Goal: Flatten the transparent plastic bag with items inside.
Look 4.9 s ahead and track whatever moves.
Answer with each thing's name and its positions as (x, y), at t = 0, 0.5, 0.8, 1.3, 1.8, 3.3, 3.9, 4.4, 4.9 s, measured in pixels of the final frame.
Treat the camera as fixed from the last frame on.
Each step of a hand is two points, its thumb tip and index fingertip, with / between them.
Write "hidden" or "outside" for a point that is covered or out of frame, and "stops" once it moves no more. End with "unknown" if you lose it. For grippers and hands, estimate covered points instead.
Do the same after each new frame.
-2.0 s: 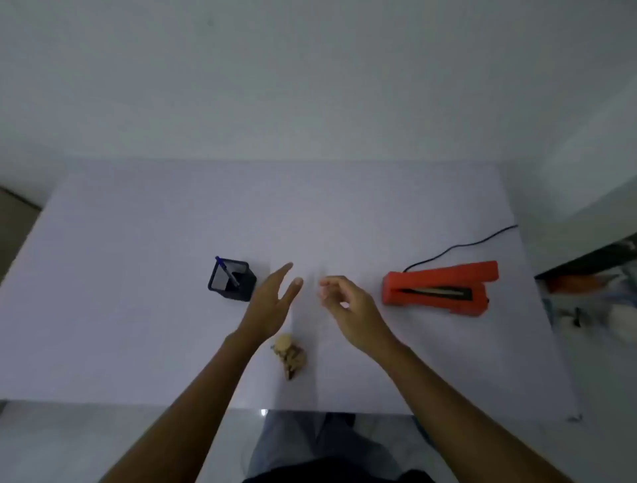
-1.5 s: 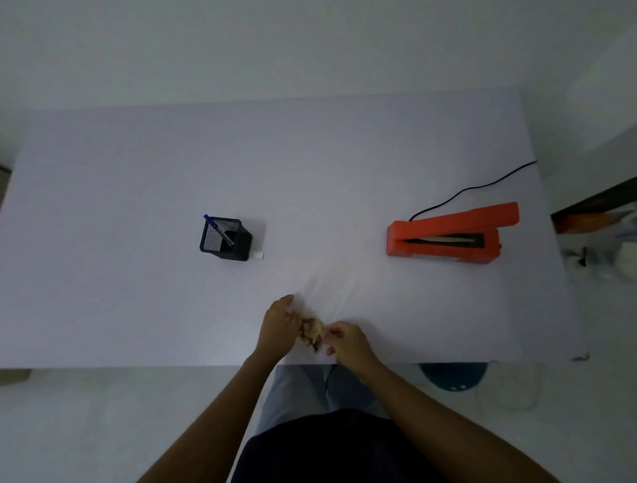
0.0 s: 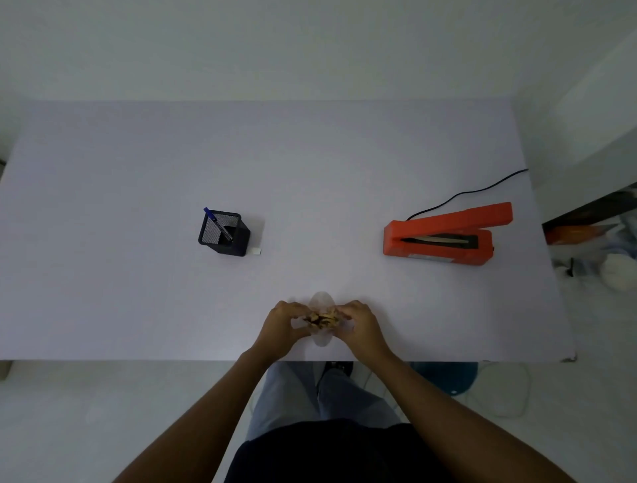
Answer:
transparent plastic bag with snacks: (322, 319) (322, 311) (321, 312) (327, 302) (327, 312) (337, 335) (328, 329) (335, 316) (337, 296)
left hand: (323, 326)/(322, 319) (322, 327)/(318, 317) (320, 318)/(317, 312) (310, 300)/(318, 307) (309, 312)/(310, 312) (332, 341)/(323, 339) (358, 376)/(340, 327) (358, 386)/(341, 332) (357, 386)/(340, 328)
right hand: (323, 326)/(326, 314) (323, 327)/(329, 309) (323, 321)/(328, 311) (342, 308)/(335, 304) (345, 315)/(341, 312) (343, 328)/(353, 340) (343, 304)/(332, 316) (361, 260)/(349, 270) (331, 301)/(315, 311)

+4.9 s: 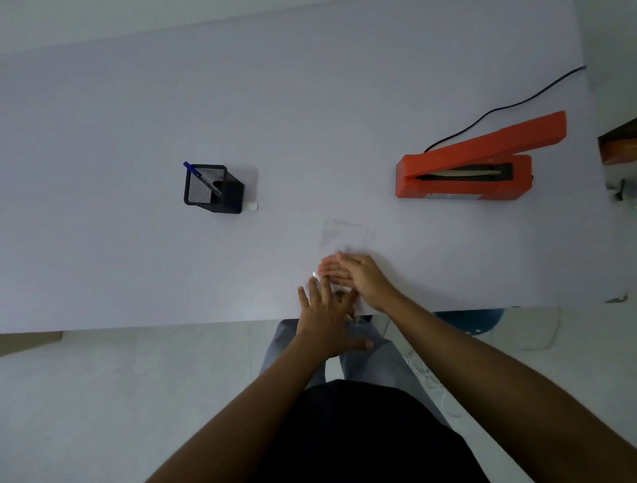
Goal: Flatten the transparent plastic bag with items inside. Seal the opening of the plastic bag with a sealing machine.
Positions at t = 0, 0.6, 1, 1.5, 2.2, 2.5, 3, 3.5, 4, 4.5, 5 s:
transparent plastic bag with snacks: (345, 249) (342, 268) (338, 259) (345, 266) (337, 273) (339, 267) (357, 239) (462, 218) (489, 197) (473, 195) (472, 200)
left hand: (372, 342)/(351, 283) (373, 343)/(353, 286) (372, 340)/(353, 283) (371, 344)/(353, 286) (369, 337)/(352, 283) (366, 323)/(351, 282) (355, 230)/(356, 208) (451, 196)/(459, 213) (466, 193)/(472, 201) (454, 186)/(452, 195) (448, 186)/(447, 194)
right hand: (339, 256)/(323, 267) (347, 196)/(333, 207) (356, 252)/(338, 264) (384, 217)/(374, 218) (339, 265)/(345, 259) (348, 262)/(347, 258) (372, 239)/(371, 237) (488, 206)/(471, 217) (516, 191)/(503, 198) (497, 187)/(486, 194) (497, 187)/(485, 190)

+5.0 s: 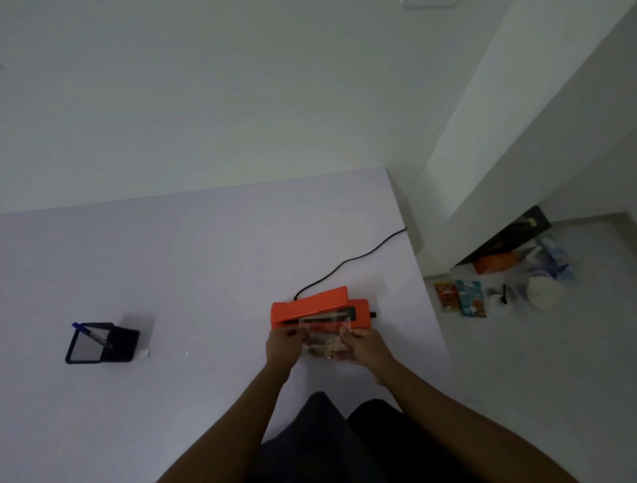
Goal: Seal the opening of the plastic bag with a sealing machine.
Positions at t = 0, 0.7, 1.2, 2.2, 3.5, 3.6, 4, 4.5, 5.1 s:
right hand: (340, 329)/(337, 329) (340, 325)/(340, 330) (340, 325)/(339, 334) (338, 324)/(337, 336) (339, 326)/(339, 333) (339, 326)/(339, 334) (340, 327)/(340, 334) (340, 326)/(339, 334) (366, 306)/(368, 332)

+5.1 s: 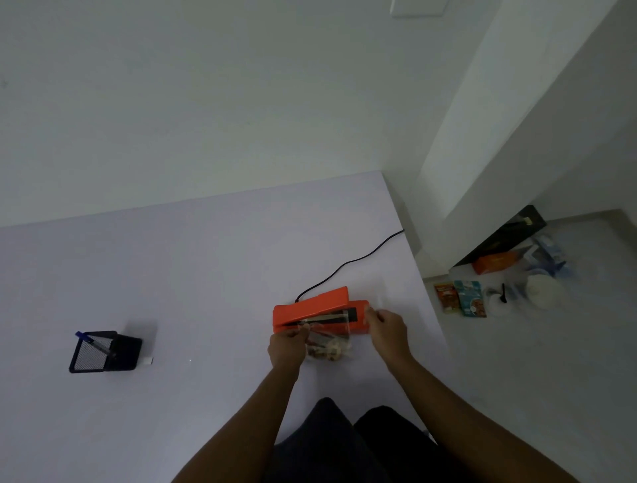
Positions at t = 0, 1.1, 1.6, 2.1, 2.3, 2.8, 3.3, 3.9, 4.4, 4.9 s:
left hand: (306, 327)/(306, 337) (305, 334)/(309, 343) (306, 333)/(307, 346) (306, 333)/(307, 346) (306, 333)/(308, 344) (305, 332)/(307, 344) (305, 335)/(308, 344) (305, 330)/(307, 339) (303, 329)/(309, 336) (317, 325)/(322, 322)
right hand: (367, 306)/(369, 332) (364, 304)/(371, 321) (363, 305)/(370, 322) (363, 305)/(370, 322) (363, 304)/(370, 321) (363, 304)/(369, 320) (364, 304)/(371, 322) (361, 315)/(363, 301) (359, 323)/(370, 296) (359, 323)/(371, 296)

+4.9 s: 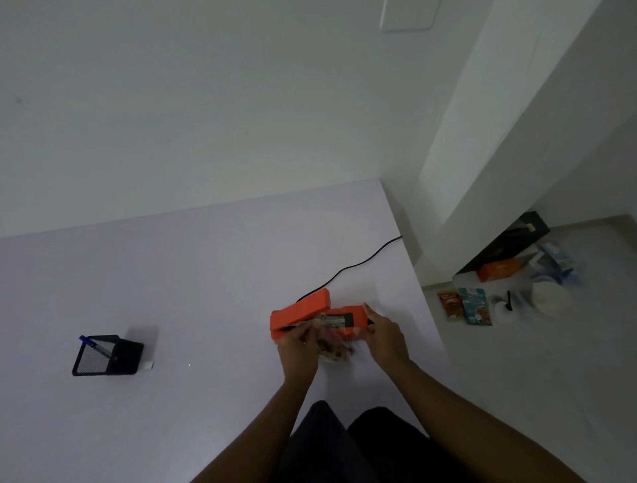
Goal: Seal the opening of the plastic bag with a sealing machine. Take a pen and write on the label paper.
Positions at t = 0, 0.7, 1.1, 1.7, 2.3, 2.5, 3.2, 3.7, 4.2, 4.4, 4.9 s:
transparent plastic bag with snacks: (332, 344) (310, 365) (254, 396) (188, 410) (210, 398) (209, 401) hidden hidden (211, 399) stops
blue pen: (97, 347) (97, 347) (97, 347) (97, 347) (97, 347) (97, 347) (97, 347) (93, 352) (77, 338) (80, 348) (62, 362)
blue pen cap: hidden hidden hidden hidden hidden hidden hidden hidden (75, 360) (81, 371) (56, 370)
black mesh pen holder: (108, 356) (108, 356) (108, 356) (108, 356) (108, 356) (108, 356) (108, 356) (103, 356) (78, 348) (72, 348) (66, 349)
left hand: (314, 330)/(318, 327) (294, 351)/(303, 354) (224, 367)/(233, 370) (165, 360)/(167, 358) (186, 377)/(187, 392) (185, 385)/(187, 395) (61, 354)/(60, 364) (81, 359)/(80, 369) (51, 354)/(51, 365) (47, 355)/(44, 368) (29, 375)/(44, 372)
right hand: (356, 328)/(368, 302) (344, 373)/(332, 352) (266, 398)/(263, 401) (204, 396)/(200, 402) (222, 383)/(222, 390) (225, 371)/(232, 383) (91, 354)/(93, 355) (94, 358)/(98, 357) (78, 331)/(86, 322) (87, 338)/(85, 328) (68, 338)/(41, 369)

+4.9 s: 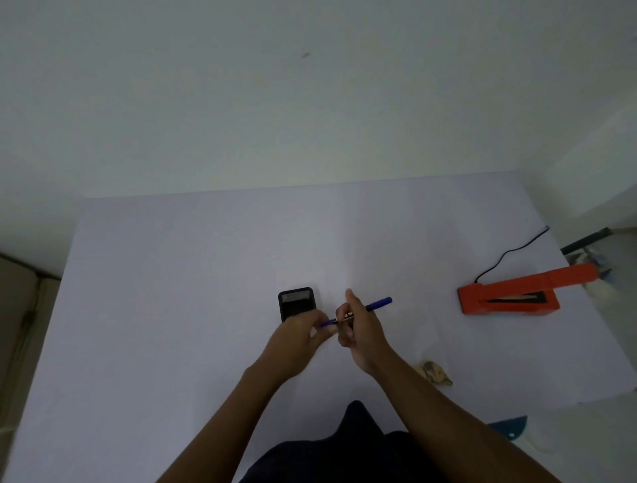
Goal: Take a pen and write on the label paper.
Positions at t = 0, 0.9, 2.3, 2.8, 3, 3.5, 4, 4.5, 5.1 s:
blue pen: (353, 315) (372, 317) (387, 332) (387, 328) (382, 325) (358, 335) (366, 333) (357, 339) (358, 339)
blue pen cap: (324, 324) hidden hidden (300, 350) stops
left hand: (332, 325)/(329, 324) (345, 331)/(345, 348) (332, 349)/(329, 344) (336, 339)/(335, 339) (335, 335)/(335, 340) (340, 353)/(341, 351) (341, 337)/(340, 344) (335, 338)/(338, 342) (336, 337)/(337, 344)
right hand: (347, 293)/(340, 320) (359, 307)/(367, 319) (378, 321)/(372, 338) (377, 316)/(369, 329) (372, 314)/(363, 324) (346, 323)/(342, 325) (350, 319)/(350, 335) (347, 325)/(343, 337) (349, 326)/(346, 336)

